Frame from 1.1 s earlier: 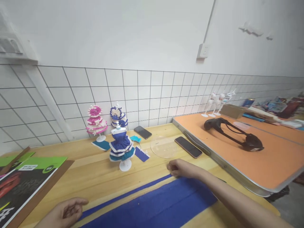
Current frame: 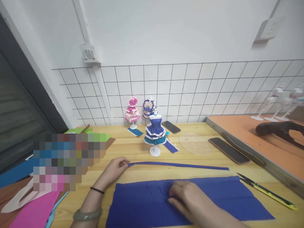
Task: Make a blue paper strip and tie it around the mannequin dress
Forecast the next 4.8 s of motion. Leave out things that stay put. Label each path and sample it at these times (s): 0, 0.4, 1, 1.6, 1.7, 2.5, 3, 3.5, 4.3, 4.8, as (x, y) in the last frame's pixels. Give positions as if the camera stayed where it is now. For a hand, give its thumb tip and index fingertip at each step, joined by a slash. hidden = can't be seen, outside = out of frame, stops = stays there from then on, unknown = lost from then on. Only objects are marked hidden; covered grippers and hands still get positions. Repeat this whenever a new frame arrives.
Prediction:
narrow blue paper strip: (177, 165) (187, 164) (188, 165) (186, 164) (180, 164) (191, 170) (187, 173) (162, 168) (167, 162) (177, 164)
left hand: (130, 164)/(131, 163) (144, 184)/(146, 178) (144, 184)/(146, 178) (141, 185)/(141, 183) (140, 182)/(139, 181) (144, 170)/(145, 166) (147, 169)/(145, 176) (136, 160)/(134, 167) (129, 157)/(127, 163) (129, 156)/(127, 163)
right hand: (173, 196)/(174, 201) (169, 190)/(168, 197) (161, 179)/(155, 178) (139, 176)/(134, 172) (139, 178)/(138, 178) (156, 175)/(162, 182) (153, 173)/(157, 182) (163, 169)/(168, 176) (185, 163)/(189, 168) (208, 171)/(202, 167)

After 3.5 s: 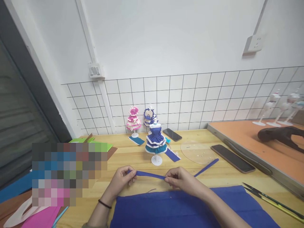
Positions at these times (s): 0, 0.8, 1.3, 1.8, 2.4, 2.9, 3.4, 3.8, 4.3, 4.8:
narrow blue paper strip: (164, 178) (168, 172) (179, 174) (178, 173) (202, 185) (204, 192) (207, 192) (204, 194) (201, 190) (200, 188)
left hand: (138, 170)/(135, 177) (131, 166)/(129, 173) (131, 166)/(129, 172) (135, 167)/(133, 174) (146, 176)/(144, 183) (142, 172)/(141, 174) (152, 181)/(150, 181) (153, 178)/(152, 180) (151, 179)/(151, 180) (149, 179)/(150, 181)
right hand: (164, 178)/(171, 186) (186, 172)/(191, 178) (211, 180)/(205, 176) (223, 175)/(218, 178) (160, 182)/(155, 174) (155, 176)/(158, 184) (164, 182)/(164, 189) (163, 180)/(162, 185) stops

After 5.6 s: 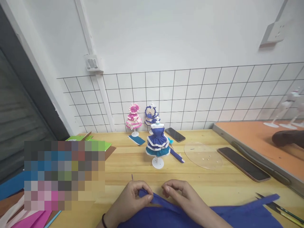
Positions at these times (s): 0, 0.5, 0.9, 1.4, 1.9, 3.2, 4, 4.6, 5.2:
narrow blue paper strip: (211, 210) (211, 215) (212, 216) (218, 220) (209, 211) (192, 196) (191, 192) (176, 192) (174, 194)
left hand: (153, 196)/(153, 198) (155, 200)/(155, 189) (154, 190)/(152, 196) (154, 188)/(150, 193) (148, 183)/(145, 188) (143, 176)/(140, 182) (140, 182)/(138, 189) (141, 183)/(144, 178) (157, 191)/(158, 193)
right hand: (164, 185)/(165, 198) (162, 195)/(163, 208) (161, 197)/(160, 205) (162, 195)/(161, 204) (162, 195)/(164, 205) (235, 206)/(240, 213) (267, 199)/(264, 202) (179, 188)/(176, 192) (175, 190)/(178, 197)

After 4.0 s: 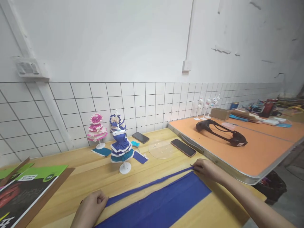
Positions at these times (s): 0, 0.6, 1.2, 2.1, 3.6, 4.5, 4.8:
narrow blue paper strip: (152, 184) (140, 189) (139, 191) (154, 185) (159, 184) (162, 183) (162, 182)
left hand: (106, 195)/(103, 205) (107, 196)/(110, 191) (123, 197)/(125, 198) (128, 188)/(125, 193) stops
right hand: (193, 167)/(193, 170) (141, 184)/(140, 188) (139, 187)/(143, 192) (160, 180)/(157, 185) (166, 182)/(164, 185) (172, 179)/(166, 179) (172, 177)/(170, 179)

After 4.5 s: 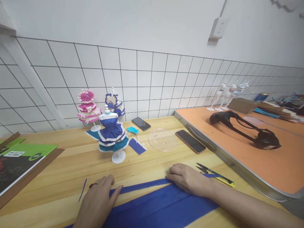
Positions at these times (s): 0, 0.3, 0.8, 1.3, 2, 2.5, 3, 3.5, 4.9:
narrow blue paper strip: (159, 182) (160, 182) (161, 181) (162, 180) (162, 180) (163, 181) (162, 182) (161, 182) (150, 186)
left hand: (118, 185)/(114, 189) (118, 185)/(114, 189) (118, 185)/(114, 188) (119, 185)/(114, 189) (119, 186)/(114, 188) (118, 185)/(115, 189) (151, 200)/(149, 179) (156, 211)/(154, 182) (111, 191)/(111, 188)
right hand: (173, 180)/(165, 178) (172, 177)/(169, 178) (175, 177)/(171, 177) (178, 175)/(172, 176) (176, 179)/(171, 177) (179, 181)/(170, 178) (179, 182)/(170, 178) (179, 181)/(170, 177) (164, 195)/(155, 184)

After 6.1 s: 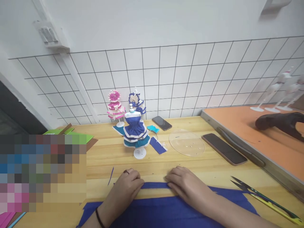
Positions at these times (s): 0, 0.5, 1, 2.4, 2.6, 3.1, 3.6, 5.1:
narrow blue paper strip: (166, 186) (162, 187) (162, 186) (154, 187) stops
left hand: (142, 182)/(143, 187) (140, 184)/(142, 189) (138, 187)/(143, 187) (116, 188)/(121, 187) (115, 189)/(118, 188) (106, 189)/(119, 183) (107, 185)/(118, 175) (114, 180)/(118, 184)
right hand: (171, 183)/(167, 186) (165, 185)/(167, 191) (167, 188)/(163, 188) (166, 192)/(162, 190) (165, 192)/(161, 190) (165, 192)/(162, 191) (165, 192)/(163, 192) (164, 193)/(160, 191)

